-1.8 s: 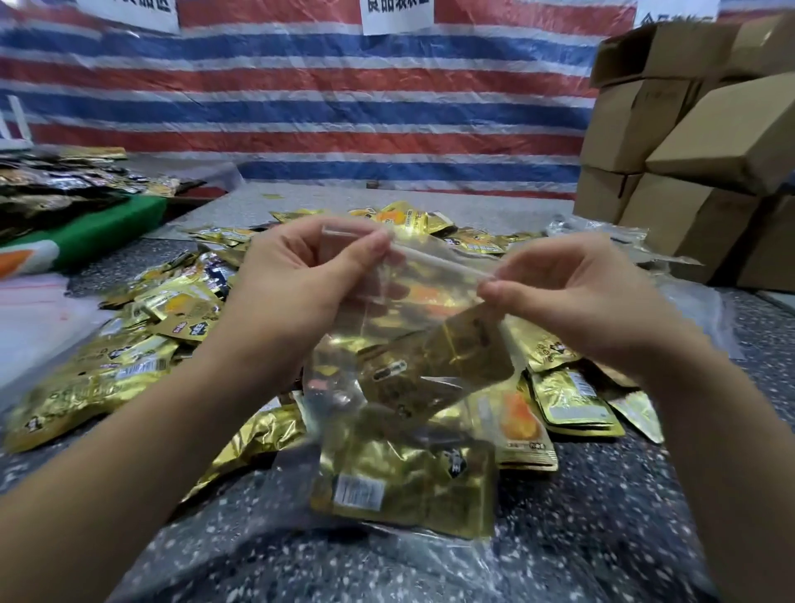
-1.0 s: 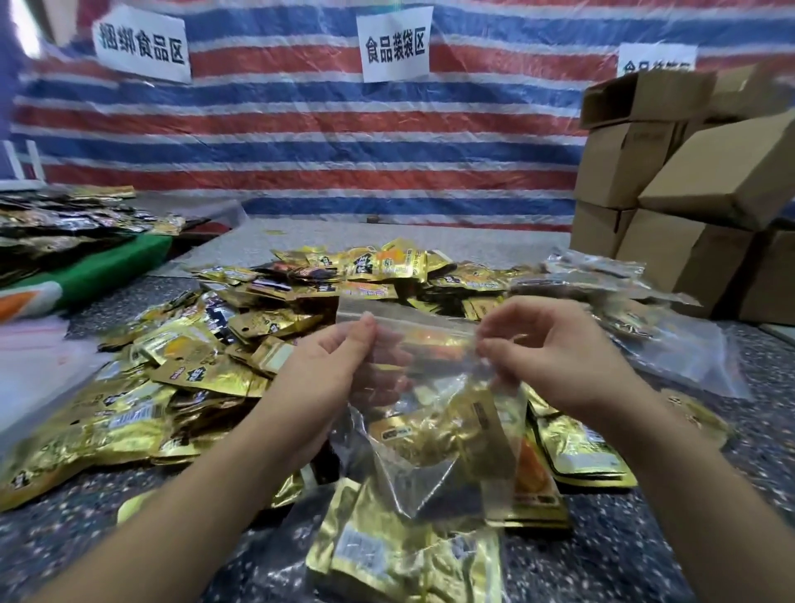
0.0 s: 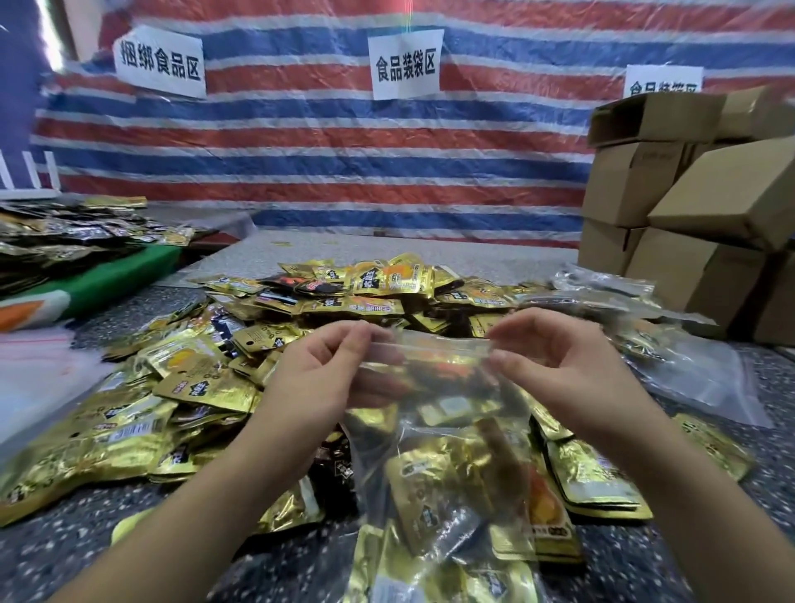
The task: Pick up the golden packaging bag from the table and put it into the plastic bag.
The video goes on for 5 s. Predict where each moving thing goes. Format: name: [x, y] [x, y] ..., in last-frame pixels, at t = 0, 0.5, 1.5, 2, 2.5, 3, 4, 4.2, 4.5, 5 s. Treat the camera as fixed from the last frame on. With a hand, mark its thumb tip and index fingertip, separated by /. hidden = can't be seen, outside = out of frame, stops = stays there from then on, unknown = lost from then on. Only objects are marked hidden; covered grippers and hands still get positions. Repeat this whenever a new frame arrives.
clear zip bag filled with gold packets: [441, 472] [438, 476] [433, 471] [433, 473] [433, 472] [429, 472] [422, 475] stops
left hand: [366, 329]/[398, 343] [376, 335]/[390, 350] [366, 334]/[382, 356] [363, 333]/[384, 354] [362, 332]/[383, 357] [363, 336]/[382, 353] [350, 330]/[366, 355] stops
right hand: [488, 357]/[484, 338] [394, 334]/[406, 356] [368, 335]/[384, 352] [367, 336]/[387, 354] [370, 337]/[379, 350] [374, 343]/[391, 359] [470, 367]/[474, 382] [475, 366]/[476, 378] [480, 373]/[489, 385] [497, 374]/[502, 389]

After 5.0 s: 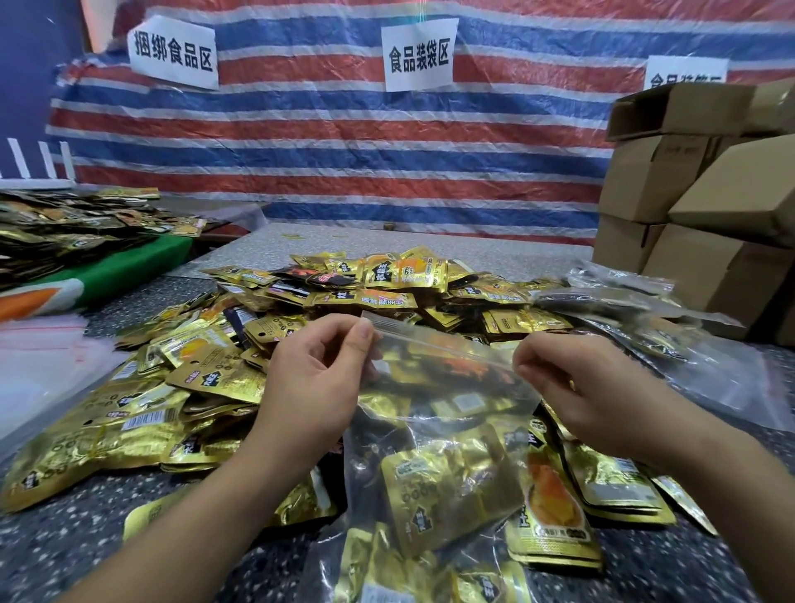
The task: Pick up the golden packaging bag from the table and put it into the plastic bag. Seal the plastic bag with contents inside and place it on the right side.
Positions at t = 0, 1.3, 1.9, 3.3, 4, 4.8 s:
clear zip bag filled with gold packets: [435, 470] [426, 449] [434, 415] [610, 279] [603, 290] [603, 290]
left hand: [364, 321]/[382, 342] [353, 304]/[379, 312] [327, 283]/[372, 296] [400, 333]/[436, 372] [411, 367]/[430, 383] [354, 287]/[377, 344]
right hand: [516, 369]/[521, 385] [478, 399]/[460, 381] [459, 407]/[437, 399] [597, 283]/[588, 289] [575, 260]/[567, 290] [491, 341]/[490, 406]

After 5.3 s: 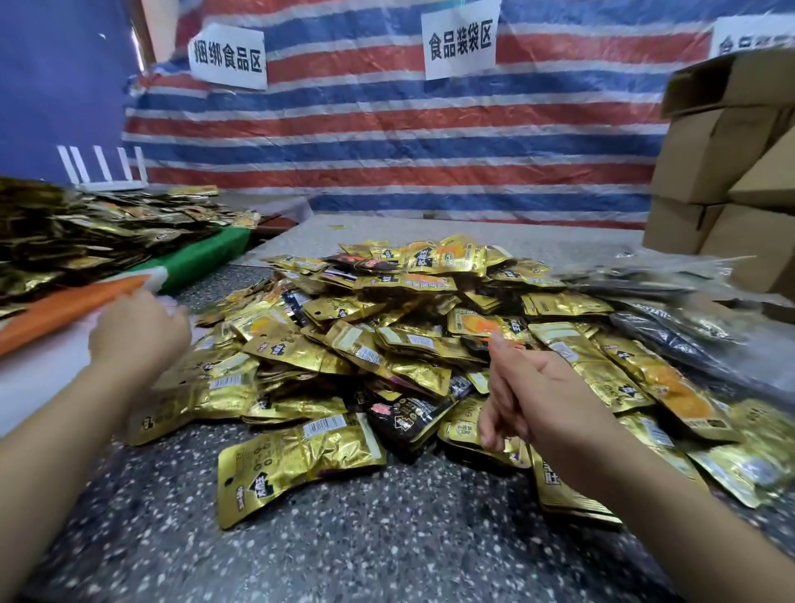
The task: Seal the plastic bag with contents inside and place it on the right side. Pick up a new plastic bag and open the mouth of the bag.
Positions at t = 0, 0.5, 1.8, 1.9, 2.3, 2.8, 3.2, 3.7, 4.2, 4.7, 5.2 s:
clear zip bag with red seal line: [56, 354] [83, 357] [401, 345] [403, 350] [486, 337] [502, 364] [499, 354] [498, 343] [493, 346] [496, 336] [516, 351]
left hand: [177, 308]/[150, 310] [153, 363]/[145, 368] [497, 359]/[518, 364] [509, 372]/[538, 359] [514, 366]/[529, 349] [503, 349]/[522, 342] [507, 378]/[484, 388] [507, 376]/[460, 378] [488, 381]/[475, 400] [435, 324]/[440, 361] [543, 439]/[522, 392]
right hand: [489, 335]/[502, 407] [483, 345]/[502, 413] [516, 318]/[493, 374] [513, 320]/[493, 371] [521, 341]/[511, 360] [517, 323]/[500, 328] [487, 343]/[475, 350] [483, 349]/[478, 352] [476, 369]/[478, 383] [550, 333]/[564, 356] [537, 344]/[546, 367]

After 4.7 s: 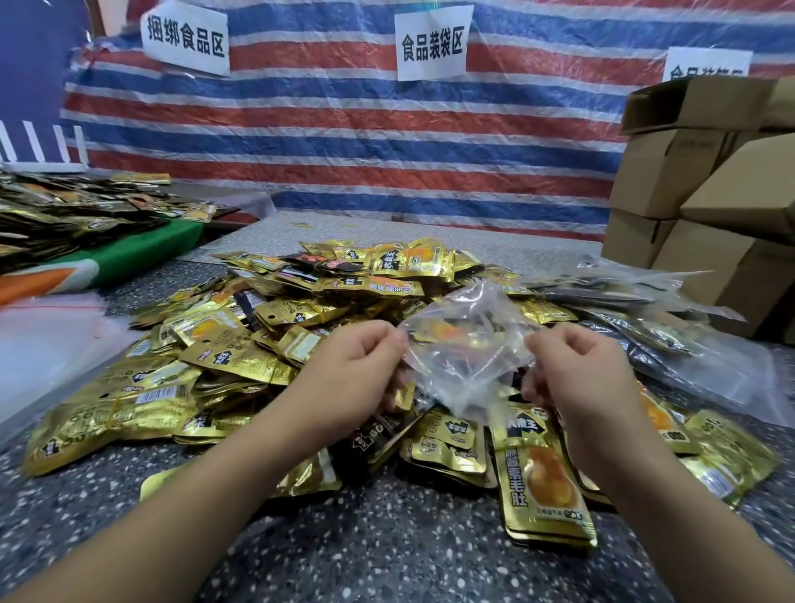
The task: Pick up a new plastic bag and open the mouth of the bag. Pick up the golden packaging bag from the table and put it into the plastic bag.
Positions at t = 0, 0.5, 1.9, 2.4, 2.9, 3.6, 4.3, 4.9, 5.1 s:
clear zip bag with red seal line: [467, 348] [489, 367] [452, 413] [448, 423] [465, 420] [402, 457] [395, 463] [417, 467] [408, 464]
gold snack packet bundle: [370, 286] [370, 286] [370, 286] [357, 274] [492, 205] [429, 364] [442, 402] [457, 419] [446, 411]
left hand: [400, 332]/[405, 373] [516, 465]/[493, 409] [383, 321]/[358, 366] [377, 327]/[385, 353] [380, 329]/[396, 346] [389, 333]/[396, 361] [407, 319]/[404, 327] [418, 342]/[433, 377] [412, 328]/[430, 355]
right hand: [521, 343]/[536, 368] [508, 354]/[517, 379] [412, 243]/[415, 246] [400, 278]/[395, 286] [544, 182]/[519, 190] [402, 326]/[415, 303] [442, 374]/[439, 359] [438, 390]/[412, 373] [443, 368]/[445, 362]

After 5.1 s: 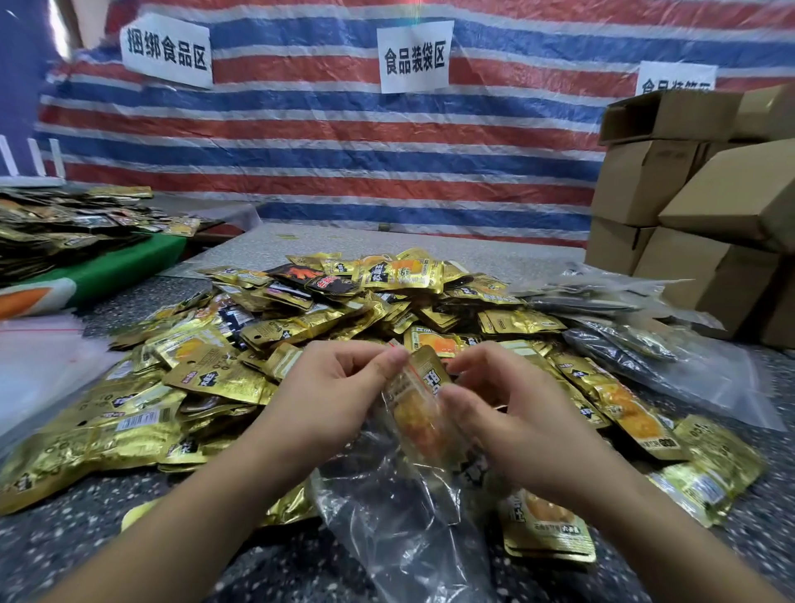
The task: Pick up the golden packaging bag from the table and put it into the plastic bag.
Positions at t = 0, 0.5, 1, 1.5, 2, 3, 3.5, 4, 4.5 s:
clear zip bag with red seal line: [404, 485] [400, 483] [417, 445] [439, 434] [434, 455] [423, 450] [423, 454] [424, 461] [426, 468]
gold snack packet bundle: [441, 429] [428, 452] [423, 445] [441, 463] [434, 484] [409, 485] [410, 494] [412, 495] [420, 501]
gold snack packet bundle: [399, 274] [399, 274] [399, 274] [399, 274] [399, 274] [397, 272] [401, 250] [522, 251] [514, 307]
left hand: [404, 345]/[423, 372] [397, 343]/[417, 364] [362, 306]/[393, 325] [399, 352]/[431, 370] [386, 334]/[411, 354] [396, 357]/[404, 374] [396, 358]/[402, 371] [398, 366]/[406, 372] [407, 368]/[415, 368]
right hand: [436, 385]/[438, 377] [438, 397]/[403, 381] [472, 367]/[465, 376] [500, 346]/[493, 346] [488, 356]/[484, 360] [402, 267]/[445, 260] [404, 250]/[422, 235] [578, 225]/[546, 218] [566, 284]/[545, 260]

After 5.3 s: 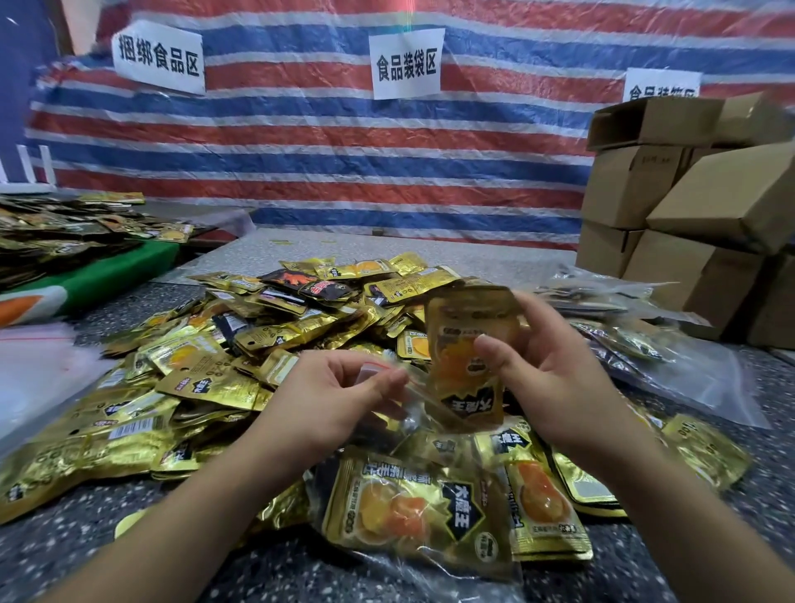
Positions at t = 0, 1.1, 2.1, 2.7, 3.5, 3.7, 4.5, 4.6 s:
clear zip bag with red seal line: [425, 479] [426, 473] [404, 469] [450, 407] [450, 439] [451, 440] [443, 433] [443, 434]
gold snack packet bundle: [419, 507] [419, 510] [397, 535] [449, 516] [452, 555] [453, 559] [439, 543] [439, 545]
gold snack packet bundle: [470, 358] [462, 402] [423, 446] [443, 443] [447, 484] stops
left hand: [403, 376]/[413, 389] [397, 350]/[423, 388] [356, 311]/[395, 345] [386, 226]/[437, 272] [402, 296]/[419, 303] [400, 295]/[415, 309] [378, 297]/[390, 306] [378, 297]/[390, 309]
right hand: [483, 340]/[469, 301] [443, 379]/[422, 345] [471, 410]/[477, 414] [553, 296]/[538, 297] [465, 311]/[469, 257] [405, 300]/[411, 298] [386, 298]/[393, 313] [386, 301]/[396, 316]

